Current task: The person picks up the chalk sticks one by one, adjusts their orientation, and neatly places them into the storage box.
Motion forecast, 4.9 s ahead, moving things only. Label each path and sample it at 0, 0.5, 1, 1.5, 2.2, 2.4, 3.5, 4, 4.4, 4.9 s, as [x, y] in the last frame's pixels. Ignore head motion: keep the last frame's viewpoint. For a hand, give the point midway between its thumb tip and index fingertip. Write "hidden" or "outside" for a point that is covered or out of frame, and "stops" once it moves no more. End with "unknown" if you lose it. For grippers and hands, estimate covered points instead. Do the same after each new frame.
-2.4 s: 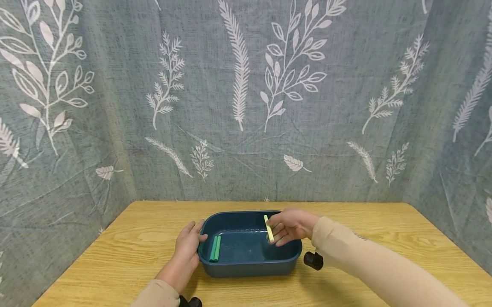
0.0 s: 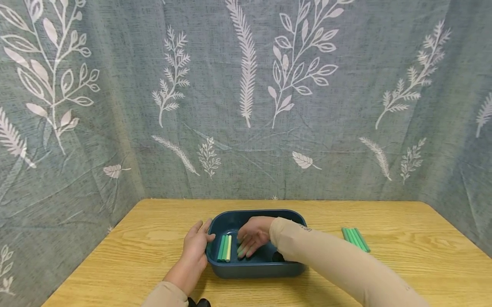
right hand: [228, 238] [240, 219] [261, 214] [280, 215] [297, 218] [302, 218] [330, 224] [346, 224] [349, 226] [348, 229]

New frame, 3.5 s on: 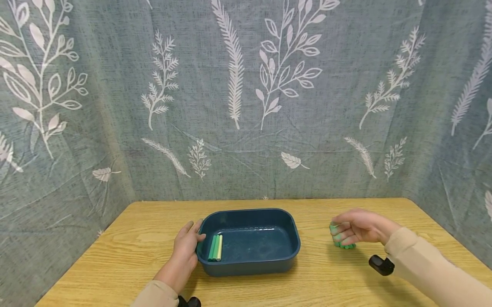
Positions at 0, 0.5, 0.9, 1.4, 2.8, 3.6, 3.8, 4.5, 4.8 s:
dull green chalk stick: [353, 246] [353, 246] [353, 246] [353, 246] [353, 237] [352, 231] [349, 224] [336, 217] [326, 216]
right hand: [317, 221] [333, 221] [336, 223] [335, 226] [335, 231] [339, 225] [335, 219] [320, 211] [311, 208]

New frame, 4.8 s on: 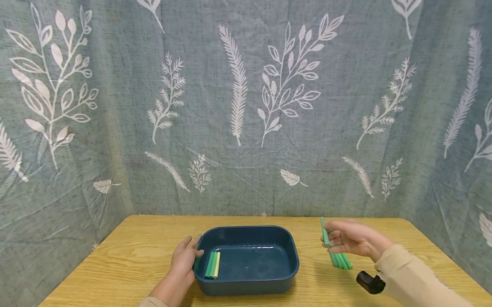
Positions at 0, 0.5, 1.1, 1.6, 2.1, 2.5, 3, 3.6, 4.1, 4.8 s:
dull green chalk stick: [325, 232] [301, 226] [275, 223] [253, 231] [239, 246] [232, 257] [223, 264] stops
right hand: [310, 225] [287, 220] [262, 217] [243, 225] [229, 242] [223, 253] [219, 255] [231, 237] [258, 231] [282, 233]

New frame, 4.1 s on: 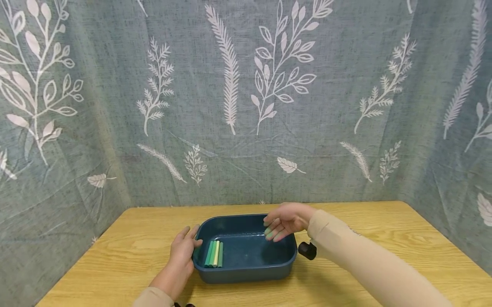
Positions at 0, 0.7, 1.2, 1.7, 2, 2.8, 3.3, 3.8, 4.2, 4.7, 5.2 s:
right hand: [255, 221] [279, 222] [295, 222] [309, 221] [318, 222] [333, 228] [330, 232] [329, 235] [330, 234] [331, 235] [334, 233]

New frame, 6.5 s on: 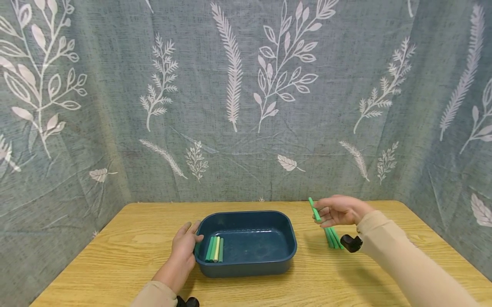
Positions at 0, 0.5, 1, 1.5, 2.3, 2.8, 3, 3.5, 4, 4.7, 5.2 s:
green chalk stick: [314, 209] [295, 210] [280, 211] [265, 210] [240, 236] [234, 246] [232, 247] [226, 250] stops
right hand: [300, 206] [282, 208] [267, 207] [253, 207] [230, 232] [224, 241] [223, 241] [225, 234] [249, 217] [283, 222] [299, 221]

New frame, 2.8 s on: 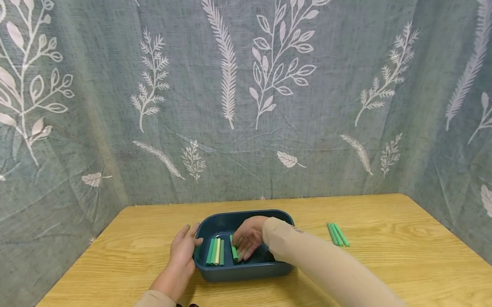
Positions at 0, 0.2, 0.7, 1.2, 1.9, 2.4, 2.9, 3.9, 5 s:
right hand: [224, 243] [222, 243] [225, 235] [249, 218] [284, 221] [301, 220] [315, 223] [328, 221] [327, 225]

